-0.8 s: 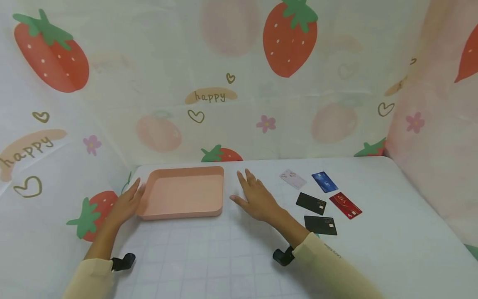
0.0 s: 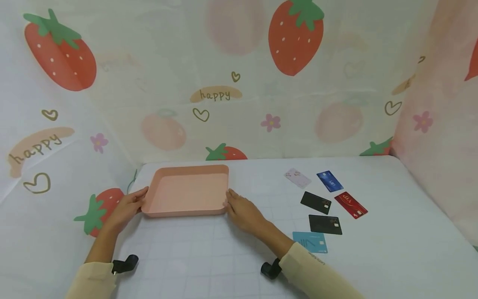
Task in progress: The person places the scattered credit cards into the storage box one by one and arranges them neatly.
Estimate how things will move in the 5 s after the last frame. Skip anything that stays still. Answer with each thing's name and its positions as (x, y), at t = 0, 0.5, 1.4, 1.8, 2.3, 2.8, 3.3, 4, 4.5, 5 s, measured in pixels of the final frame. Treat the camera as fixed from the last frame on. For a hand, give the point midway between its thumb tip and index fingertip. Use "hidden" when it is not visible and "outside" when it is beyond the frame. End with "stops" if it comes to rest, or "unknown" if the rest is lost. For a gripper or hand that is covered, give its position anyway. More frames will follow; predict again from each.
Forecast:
pink rectangular tray: (187, 191) (195, 192) (217, 193) (229, 194) (246, 196) (251, 197) stops
left hand: (151, 190) (160, 191) (180, 193) (192, 193) (206, 195) (209, 188) (212, 182) (212, 188) stops
right hand: (224, 194) (232, 198) (255, 197) (266, 197) (282, 202) (287, 201) (286, 199) (290, 195) (305, 188) (330, 186)

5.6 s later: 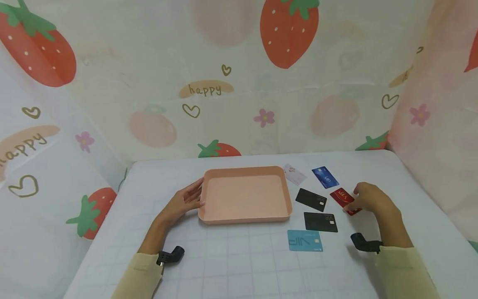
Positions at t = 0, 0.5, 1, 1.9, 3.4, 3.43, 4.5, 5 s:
right hand: (340, 198) (340, 203) (338, 202) (337, 201) (337, 195) (337, 195) (337, 191) (337, 186)

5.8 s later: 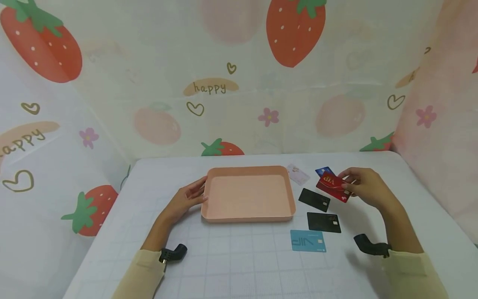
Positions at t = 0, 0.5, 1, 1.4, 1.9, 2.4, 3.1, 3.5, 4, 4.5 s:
red VIP card: (334, 187) (330, 188) (324, 187) (319, 188) (313, 190) (307, 190) (294, 188) (285, 185) (275, 184) (264, 183)
right hand: (329, 180) (327, 180) (321, 180) (316, 181) (309, 183) (304, 183) (292, 180) (285, 177) (274, 176) (263, 174)

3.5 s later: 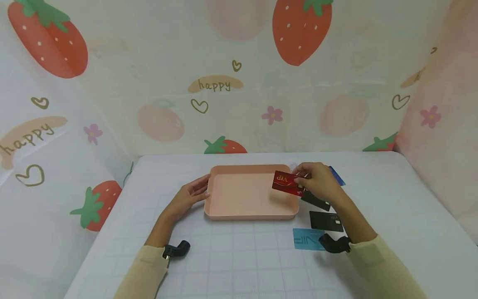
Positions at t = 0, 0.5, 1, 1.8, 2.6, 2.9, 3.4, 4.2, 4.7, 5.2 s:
red VIP card: (288, 184) (278, 182) (267, 181) (255, 183) (242, 182) (240, 182) (232, 182) (230, 182) stops
right hand: (288, 175) (277, 174) (266, 172) (253, 174) (242, 174) (239, 173) (233, 174) stops

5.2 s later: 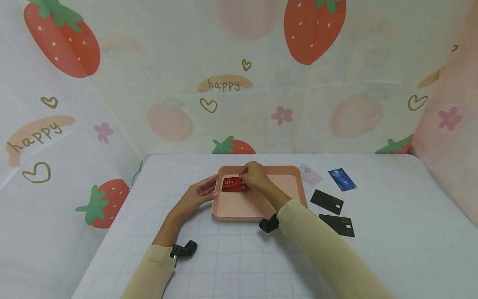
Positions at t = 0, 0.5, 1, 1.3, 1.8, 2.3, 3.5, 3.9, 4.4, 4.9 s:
right hand: (237, 174) (237, 174) (238, 175) (239, 175) (240, 172) (241, 171) (254, 177) (261, 181) (272, 186) (286, 191)

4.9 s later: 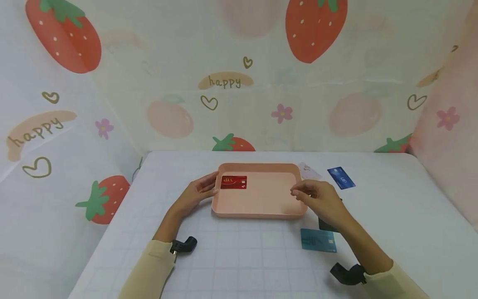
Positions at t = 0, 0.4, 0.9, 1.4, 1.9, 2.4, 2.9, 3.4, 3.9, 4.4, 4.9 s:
right hand: (286, 189) (292, 194) (298, 201) (303, 210) (305, 227) (307, 231) (308, 234) (309, 234) (310, 236) stops

